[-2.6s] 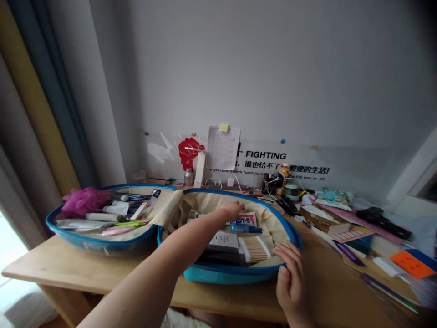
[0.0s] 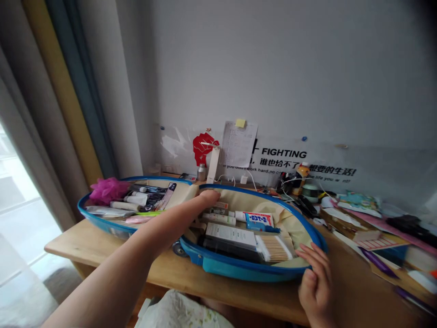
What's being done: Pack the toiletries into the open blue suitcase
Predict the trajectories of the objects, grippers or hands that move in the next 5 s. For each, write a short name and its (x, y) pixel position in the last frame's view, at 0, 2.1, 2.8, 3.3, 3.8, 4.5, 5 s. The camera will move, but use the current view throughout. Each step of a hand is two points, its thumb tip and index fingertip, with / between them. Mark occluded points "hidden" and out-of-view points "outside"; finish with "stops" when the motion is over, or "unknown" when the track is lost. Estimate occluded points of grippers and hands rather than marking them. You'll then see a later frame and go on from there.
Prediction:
tiny clear bottle: hidden hidden hidden (164, 189) (236, 201) (242, 221) (242, 222)
left hand: (220, 205)/(219, 200) (164, 208)/(161, 204) unknown

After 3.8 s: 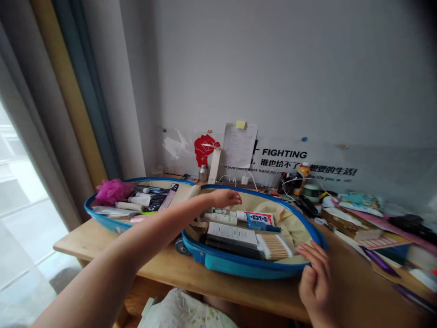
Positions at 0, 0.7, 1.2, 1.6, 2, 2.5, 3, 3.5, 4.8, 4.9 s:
tiny clear bottle: (237, 200) (243, 221) (243, 222) (240, 207) (244, 208) (243, 214) (246, 221) (245, 224) (248, 212) (247, 214)
left hand: (239, 202)/(238, 203) (241, 227)/(239, 222) (242, 226)/(239, 222) (246, 213)/(242, 209) (247, 212)/(245, 211) (247, 216)/(244, 215) (247, 225)/(245, 222) (244, 228)/(242, 224) (250, 213)/(247, 213) (250, 215)/(247, 214)

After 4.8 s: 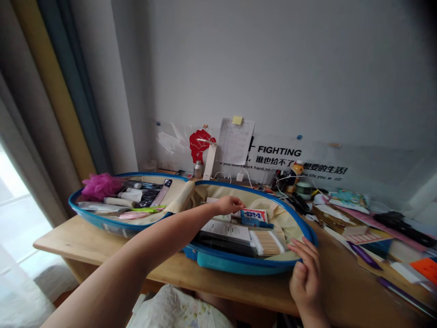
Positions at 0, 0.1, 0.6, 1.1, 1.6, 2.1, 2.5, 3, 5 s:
tiny clear bottle: (242, 209) (241, 211) (241, 218) (240, 221) (240, 221) (238, 220) (239, 221) (239, 221) (235, 221)
left hand: (244, 209)/(241, 210) (244, 211)/(241, 210) (243, 221)/(242, 217) (241, 225)/(239, 222) (241, 223)/(240, 219) (236, 223)/(235, 218) (238, 223)/(239, 220) (240, 223)/(238, 219) (145, 181)/(141, 179)

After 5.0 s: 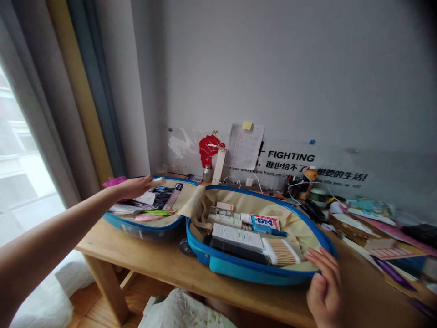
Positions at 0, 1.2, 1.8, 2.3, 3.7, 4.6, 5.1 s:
beige cosmetic tube: (135, 202) (230, 222) (230, 222) (227, 222) stops
wide white tube: (145, 199) (145, 199) (145, 199) (145, 199) (193, 183) (230, 217) (229, 218)
left hand: (158, 185)/(155, 183) (224, 226)/(223, 221) (225, 225)/(225, 221) (205, 183)/(207, 185) (186, 188)/(188, 182) (222, 218)/(222, 213) (222, 217)/(222, 213)

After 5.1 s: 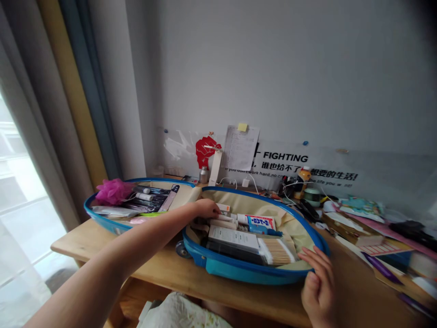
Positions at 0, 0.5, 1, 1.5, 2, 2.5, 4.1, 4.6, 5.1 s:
small white-capped tube: (143, 196) (143, 196) (145, 196) (146, 195) (206, 192) (221, 210) stops
small bottle with white cap: (145, 190) (145, 190) (145, 190) (145, 190) (145, 190) (145, 190) (147, 190) (219, 189) (224, 207)
left hand: (219, 218)/(219, 215) (220, 215)/(220, 212) (156, 193)/(155, 189) (150, 199)/(150, 194) (203, 194)/(206, 189) (219, 212)/(219, 208) (154, 186)/(151, 181) (212, 192)/(214, 186) (221, 209)/(220, 204)

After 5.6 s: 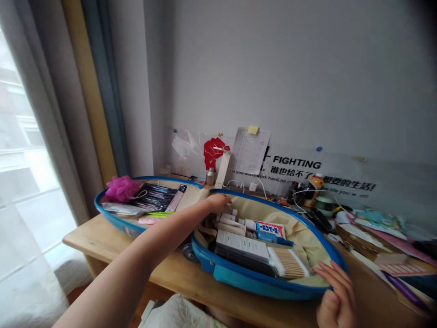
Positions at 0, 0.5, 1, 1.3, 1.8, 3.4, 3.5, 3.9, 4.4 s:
lime green toothbrush: (160, 214) (160, 214) (160, 214) (160, 214) (162, 217) (173, 195) (184, 200) (241, 223) (244, 241)
left hand: (231, 210)/(231, 204) (174, 182)/(182, 182) (154, 217)/(163, 213) (157, 217)/(163, 215) (154, 215)/(163, 215) (169, 204)/(166, 205) unknown

